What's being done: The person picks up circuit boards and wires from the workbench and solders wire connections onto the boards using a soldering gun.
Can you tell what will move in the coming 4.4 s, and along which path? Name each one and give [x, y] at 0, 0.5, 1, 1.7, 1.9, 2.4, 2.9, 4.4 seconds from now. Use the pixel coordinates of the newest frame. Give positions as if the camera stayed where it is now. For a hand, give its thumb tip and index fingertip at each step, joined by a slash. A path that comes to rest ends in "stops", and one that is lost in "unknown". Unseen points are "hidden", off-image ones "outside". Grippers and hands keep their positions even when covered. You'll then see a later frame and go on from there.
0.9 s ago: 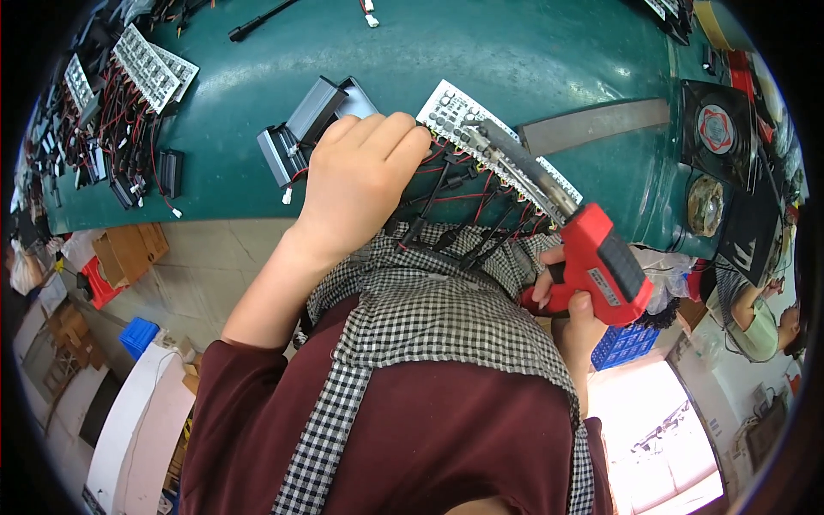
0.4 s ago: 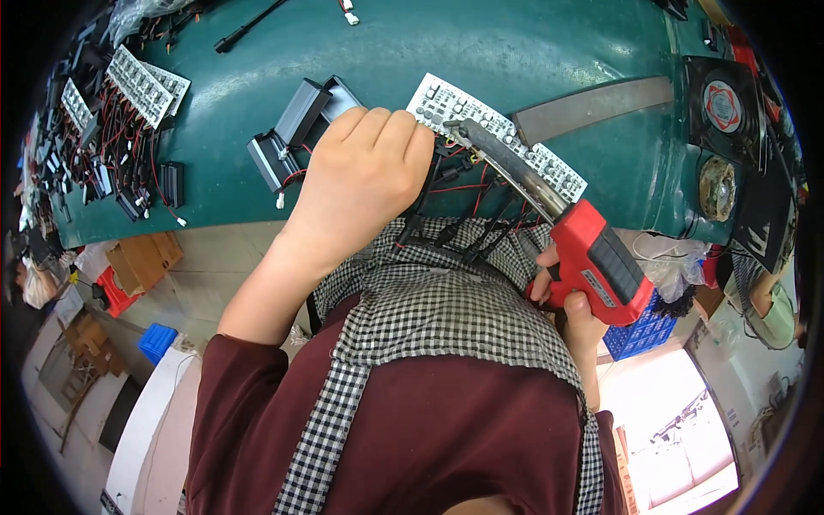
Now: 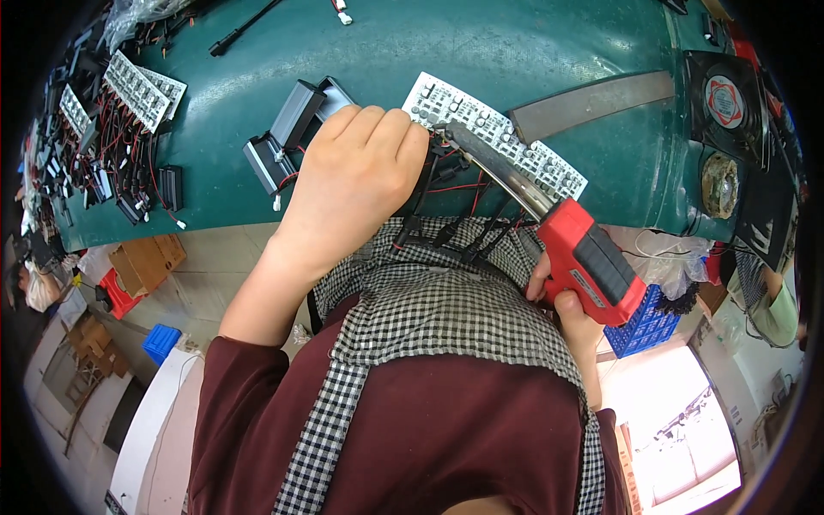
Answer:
left hand: [405, 152]/[403, 139] [407, 150]/[400, 145] [399, 149]/[397, 145] [419, 133]/[408, 130] [403, 127]/[396, 130] [419, 144]/[412, 139] [410, 153]/[417, 141] [412, 174]/[420, 152]
right hand: [554, 302]/[548, 244] [551, 299]/[547, 235] [568, 305]/[551, 241] [585, 308]/[570, 240] [598, 311]/[570, 241] [592, 319]/[570, 245] [594, 309]/[563, 243] [593, 320]/[559, 253]

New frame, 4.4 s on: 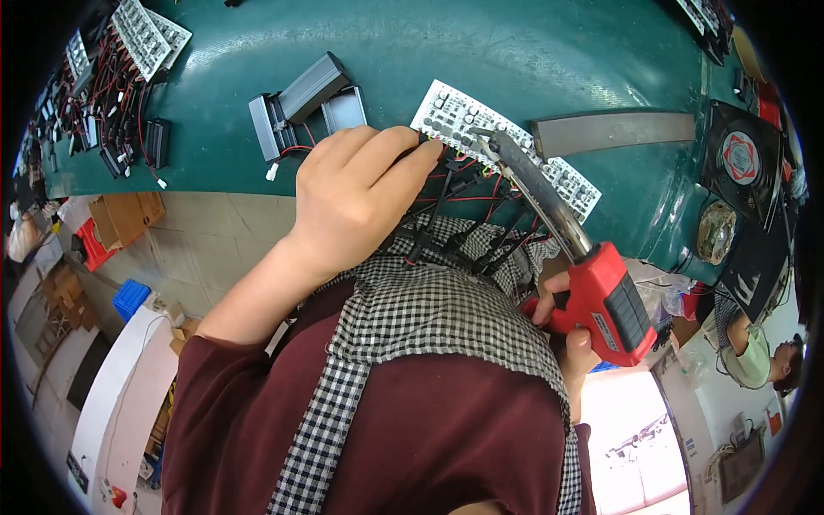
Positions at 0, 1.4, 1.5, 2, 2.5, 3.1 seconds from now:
left hand: [416, 164]/[430, 143] [411, 168]/[428, 148] [410, 169]/[427, 149] [412, 172]/[426, 150] [415, 165]/[428, 145] [509, 170]/[516, 110]
right hand: [577, 345]/[551, 270] [574, 331]/[552, 267] [574, 327]/[554, 263] [574, 321]/[568, 245] [624, 342]/[587, 263] [638, 370]/[646, 311]

